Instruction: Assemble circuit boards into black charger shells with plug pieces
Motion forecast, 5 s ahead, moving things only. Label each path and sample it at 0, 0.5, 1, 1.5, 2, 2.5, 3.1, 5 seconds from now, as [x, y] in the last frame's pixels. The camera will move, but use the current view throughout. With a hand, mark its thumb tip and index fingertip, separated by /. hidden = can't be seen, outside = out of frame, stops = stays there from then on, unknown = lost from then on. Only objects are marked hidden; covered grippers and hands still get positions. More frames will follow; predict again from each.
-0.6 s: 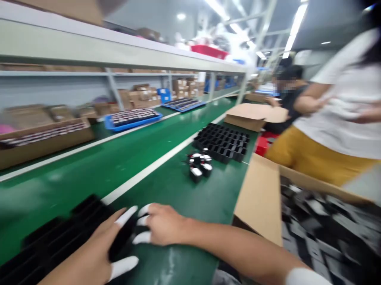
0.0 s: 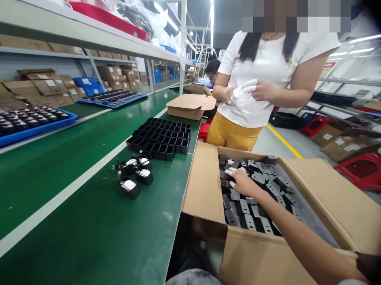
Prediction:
black charger shell: hidden hidden [210, 197] outside outside outside outside hidden
black charger shell: hidden hidden [220, 185] outside outside outside outside hidden
right hand: [223, 176]/[223, 170] [225, 181]/[225, 176] [225, 174]/[208, 183] outside/[106, 261] outside outside outside [226, 183]/[228, 182]

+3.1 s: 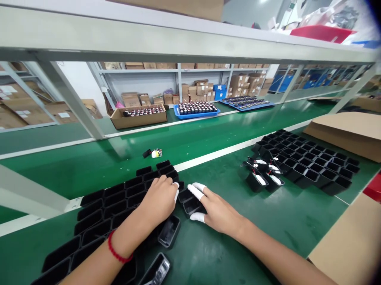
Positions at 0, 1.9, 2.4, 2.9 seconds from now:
black charger shell: [186, 195] hidden [180, 188] [180, 188]
black charger shell: [193, 206] hidden [182, 200] [182, 200]
right hand: [194, 216]/[188, 186] outside unknown

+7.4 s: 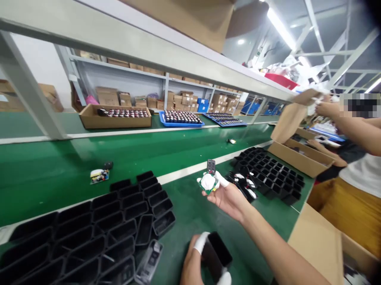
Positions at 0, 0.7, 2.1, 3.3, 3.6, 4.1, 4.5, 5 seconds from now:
black charger shell: hidden [227, 259] [227, 266] [226, 269] [225, 269] stops
circuit board with plug piece: [208, 182] [257, 222] [248, 264] [249, 262] [246, 265] [247, 264] [246, 264] [238, 264]
right hand: [211, 173]/[205, 178] [272, 217]/[251, 215] outside/[249, 239] outside/[254, 226] outside/[250, 235] outside/[249, 232] outside/[246, 236] outside/[237, 239]

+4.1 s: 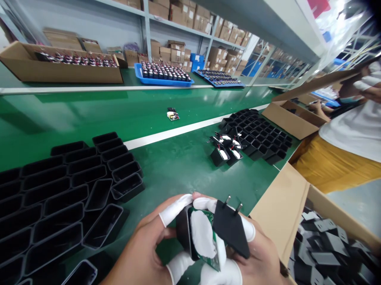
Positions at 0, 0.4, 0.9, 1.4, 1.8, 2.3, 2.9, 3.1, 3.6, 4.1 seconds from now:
black charger shell: [187, 231] [187, 230] [187, 227] [192, 224] [192, 220] [191, 221] [192, 219] [192, 220] [193, 218] [201, 208]
circuit board with plug piece: [204, 234] [204, 233] [199, 228] [196, 224] [194, 219] [193, 219] [194, 218] [194, 218] [195, 215] [195, 189]
left hand: [195, 228]/[189, 196] [199, 236]/[187, 198] [193, 246]/[189, 202] [195, 236]/[190, 201] [192, 231]/[188, 203] [192, 230]/[190, 203] [190, 231]/[188, 202] [189, 231]/[189, 200] [188, 231]/[187, 201] [193, 231]/[176, 193]
right hand: outside/[214, 199] outside/[209, 203] [198, 273]/[200, 204] [200, 226]/[195, 200] [199, 209]/[192, 196] [194, 214]/[189, 196] [190, 209]/[186, 195] [193, 207]/[187, 195] [193, 205]/[187, 194] [210, 200]/[198, 196]

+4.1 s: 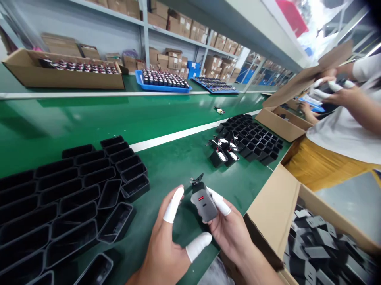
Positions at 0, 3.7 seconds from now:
black charger shell: [204, 205] [210, 155]
circuit board with plug piece: [198, 188] [210, 151]
right hand: [213, 196]/[202, 193] [192, 186]/[191, 180]

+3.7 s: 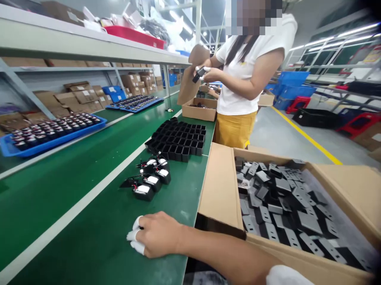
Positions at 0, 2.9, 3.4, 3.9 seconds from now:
right hand: [132, 251]/[132, 241] [144, 187]/[151, 196] unknown

